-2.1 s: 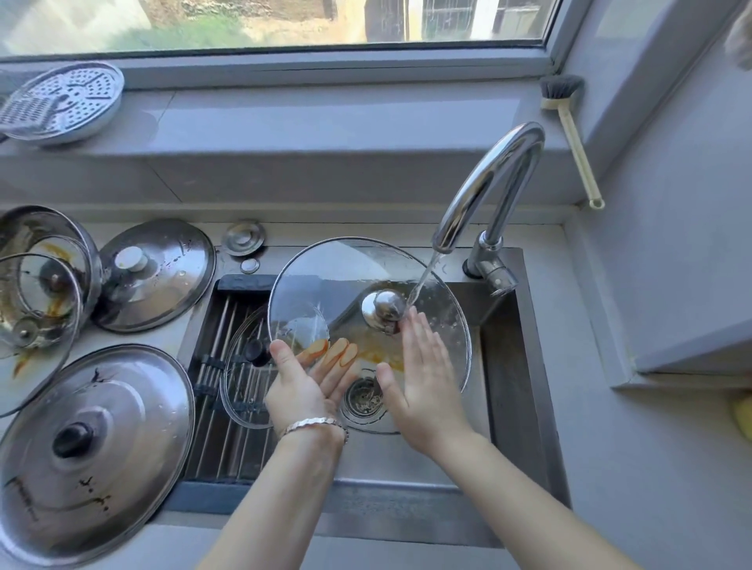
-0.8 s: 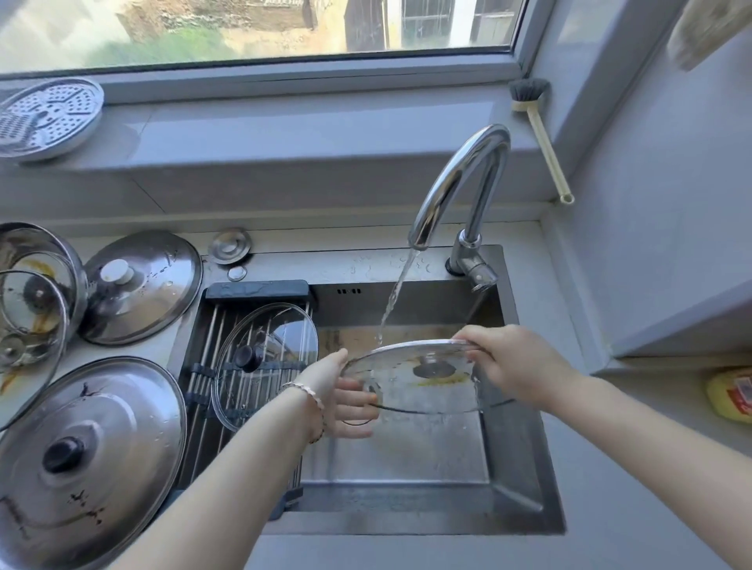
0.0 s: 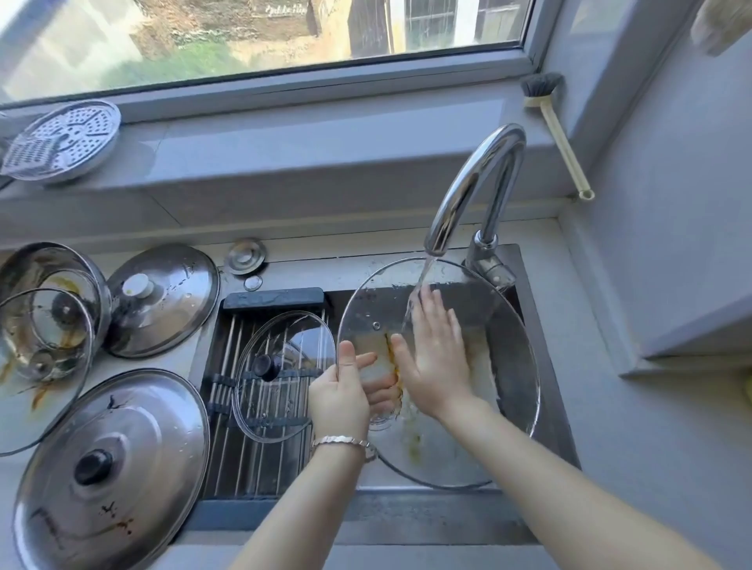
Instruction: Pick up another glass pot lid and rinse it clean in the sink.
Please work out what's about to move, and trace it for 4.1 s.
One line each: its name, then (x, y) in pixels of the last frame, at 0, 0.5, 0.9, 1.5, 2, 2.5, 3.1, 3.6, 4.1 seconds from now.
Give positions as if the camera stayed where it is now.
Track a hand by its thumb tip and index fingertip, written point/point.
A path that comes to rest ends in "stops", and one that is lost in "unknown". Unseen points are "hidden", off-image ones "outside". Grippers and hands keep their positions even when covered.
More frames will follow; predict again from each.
glass pot lid with silver knob: (438, 371) (420, 361) (397, 357) (398, 348) (422, 380) (462, 398) (439, 386) (381, 333) (403, 386)
left hand: (345, 339)/(375, 356) (322, 336)/(359, 354) (301, 342)/(338, 360) (297, 351)/(338, 364) (320, 361)/(358, 384) (343, 361)/(390, 392) (327, 356)/(373, 385) (278, 327)/(322, 345) (310, 363)/(325, 368)
right hand: (389, 331)/(410, 288) (364, 399)/(361, 340) (408, 423)/(404, 362) (345, 425)/(325, 374) (437, 323)/(456, 286) (373, 334)/(383, 285) (367, 321)/(386, 277) (439, 394)/(417, 377) (478, 353)/(468, 367)

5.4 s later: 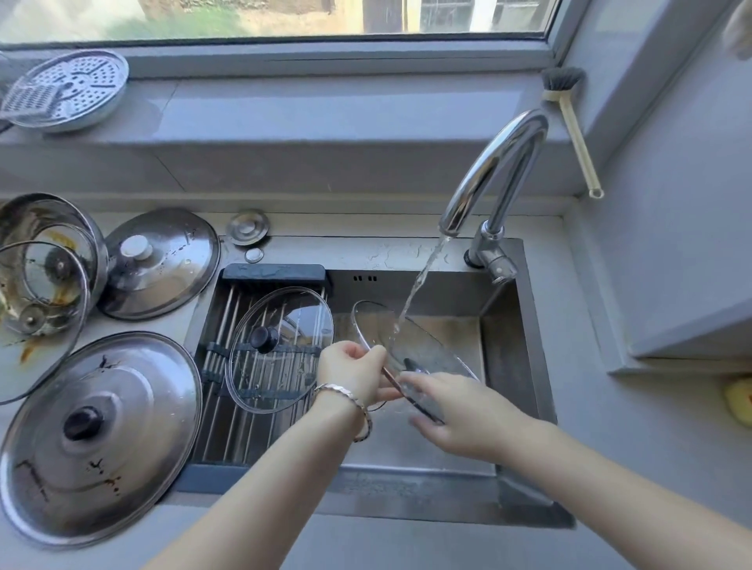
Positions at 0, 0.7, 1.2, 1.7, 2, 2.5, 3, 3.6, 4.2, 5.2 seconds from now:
glass pot lid with silver knob: (417, 362) (417, 378) (389, 326) (443, 368) (413, 375) (366, 345) (385, 366) (420, 378) (369, 372) (277, 383)
left hand: (380, 363)/(375, 355) (319, 334)/(337, 349) (293, 275)/(309, 286) (351, 358)/(374, 381) (324, 331)/(329, 359) (307, 292)/(300, 327) (367, 310)/(352, 342) (325, 402)/(329, 411) (215, 410)/(220, 414) (140, 411)/(143, 410)
right hand: (404, 418)/(393, 368) (489, 361)/(489, 362) (457, 334)/(444, 342) (496, 304)/(505, 325) (493, 351)/(496, 357) (465, 284)/(477, 269) (403, 361)/(411, 354) (433, 352)/(439, 362) (316, 368)/(341, 345) (248, 386)/(258, 356)

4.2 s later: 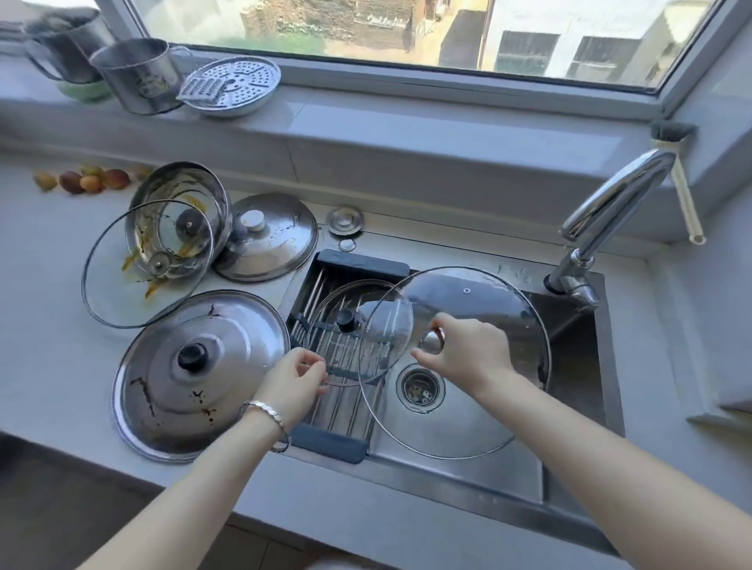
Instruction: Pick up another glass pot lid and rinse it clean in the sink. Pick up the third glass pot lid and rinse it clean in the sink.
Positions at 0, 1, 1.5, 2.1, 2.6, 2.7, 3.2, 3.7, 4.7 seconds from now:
glass pot lid with silver knob: (454, 360) (354, 359) stops
dark-rimmed glass pot lid without knob: (148, 263) (148, 263) (146, 266) (144, 229) (364, 305) (396, 323) (475, 358) (469, 328) (471, 333)
left hand: (320, 361)/(326, 364) (244, 353)/(248, 353) (180, 276)/(197, 271) (159, 279)/(157, 269) (285, 347)/(276, 327) (325, 343)/(316, 335) (390, 309)/(420, 328) (403, 266)/(426, 290) (409, 274)/(429, 297)
right hand: (411, 343)/(433, 329) (333, 354)/(342, 331) (316, 312)/(316, 313) (295, 291)/(295, 301) (459, 288)/(433, 301) (493, 319)/(466, 327) (589, 356)/(553, 368) (563, 278)/(558, 308) (578, 303)/(567, 319)

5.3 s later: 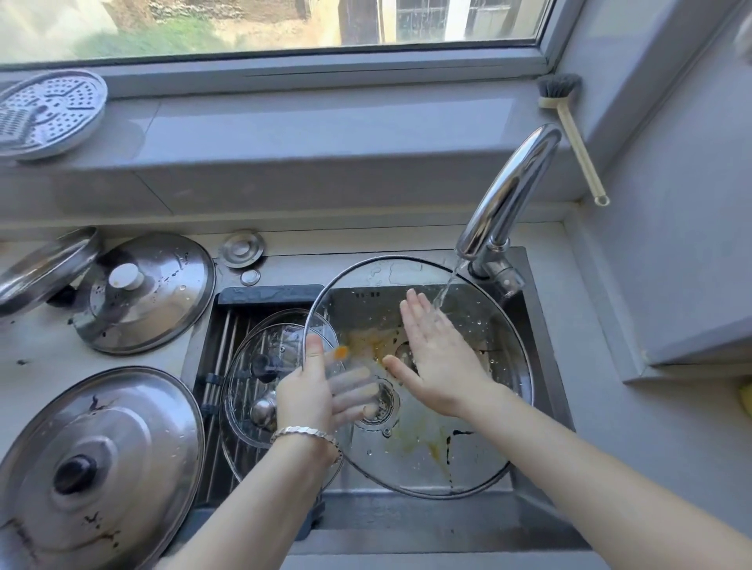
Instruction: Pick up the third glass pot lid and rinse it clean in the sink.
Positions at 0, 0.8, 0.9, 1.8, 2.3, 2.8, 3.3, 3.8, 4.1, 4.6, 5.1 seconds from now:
dark-rimmed glass pot lid without knob: (417, 374) (435, 391) (427, 391) (385, 351) (385, 327) (373, 312) (443, 370) (391, 350) (425, 382) (485, 430) (406, 383)
left hand: (314, 331)/(349, 345) (326, 342)/(365, 364) (320, 344)/(359, 364) (286, 331)/(323, 344) (283, 318)/(322, 328) (273, 315)/(312, 322) (326, 340)/(366, 356) (291, 330)/(329, 344) (370, 360)/(374, 371) (447, 434)/(439, 399) (362, 333)/(389, 361)
right hand: (385, 353)/(403, 296) (360, 340)/(369, 286) (392, 319)/(413, 273) (414, 368)/(437, 314) (390, 432)/(384, 373) (411, 432)/(408, 366) (362, 309)/(386, 257) (406, 466)/(382, 402) (416, 446)/(407, 399) (460, 419)/(461, 424) (408, 315)/(437, 281)

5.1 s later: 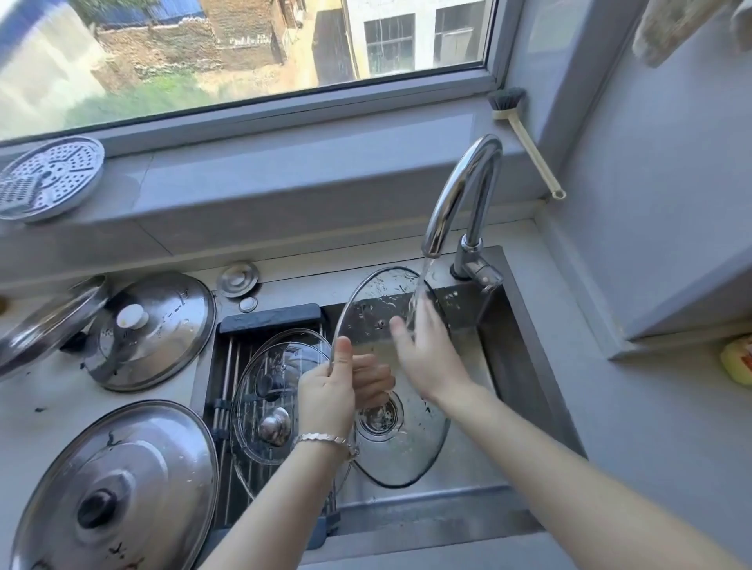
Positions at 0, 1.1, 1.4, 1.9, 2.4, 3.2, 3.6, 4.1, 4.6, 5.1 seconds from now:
dark-rimmed glass pot lid without knob: (394, 376) (393, 381) (389, 376) (392, 375) (354, 337) (376, 337) (395, 343) (389, 334) (366, 341) (439, 377)
left hand: (348, 335)/(377, 360) (344, 343)/(374, 371) (336, 339)/(367, 366) (304, 348)/(347, 369) (261, 334)/(310, 345) (279, 333)/(324, 344) (303, 318)/(345, 336) (296, 304)/(341, 324) (270, 314)/(317, 334) (350, 371)/(365, 393)
right hand: (390, 316)/(415, 284) (389, 292)/(420, 281) (402, 292)/(411, 274) (428, 368)/(426, 331) (411, 330)/(424, 297) (337, 400)/(321, 357) (340, 398)/(321, 352) (323, 298)/(313, 252) (479, 340)/(468, 339) (516, 320)/(509, 343)

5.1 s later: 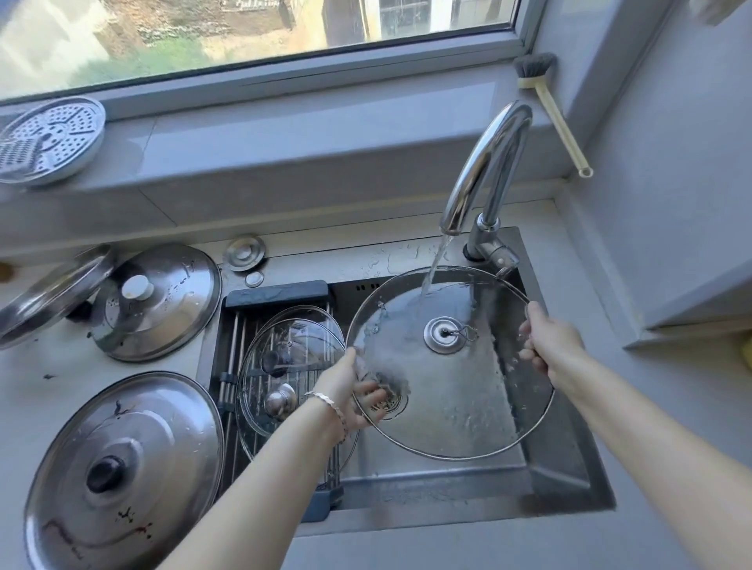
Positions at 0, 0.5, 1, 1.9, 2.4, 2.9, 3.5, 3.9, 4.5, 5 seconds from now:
dark-rimmed glass pot lid without knob: (449, 360) (425, 324) (406, 391) (499, 359) (406, 380) (412, 327) (410, 358) (405, 346) (427, 330) (473, 376)
left hand: (358, 350)/(373, 373) (318, 347)/(341, 368) (333, 330)/(338, 350) (392, 348)/(392, 351) (318, 310)/(348, 332) (308, 325)/(342, 336) (340, 309)/(355, 326) (358, 309)/(361, 322) (416, 296)/(415, 322) (415, 377)/(413, 373)
right hand: (532, 304)/(523, 327) (520, 255)/(505, 296) (459, 373)/(446, 397) (530, 298)/(516, 296) (474, 386)/(469, 379) (510, 271)/(490, 284) (494, 325)/(498, 323) (451, 270)/(474, 259) (445, 353)/(438, 342) (487, 329)/(489, 327)

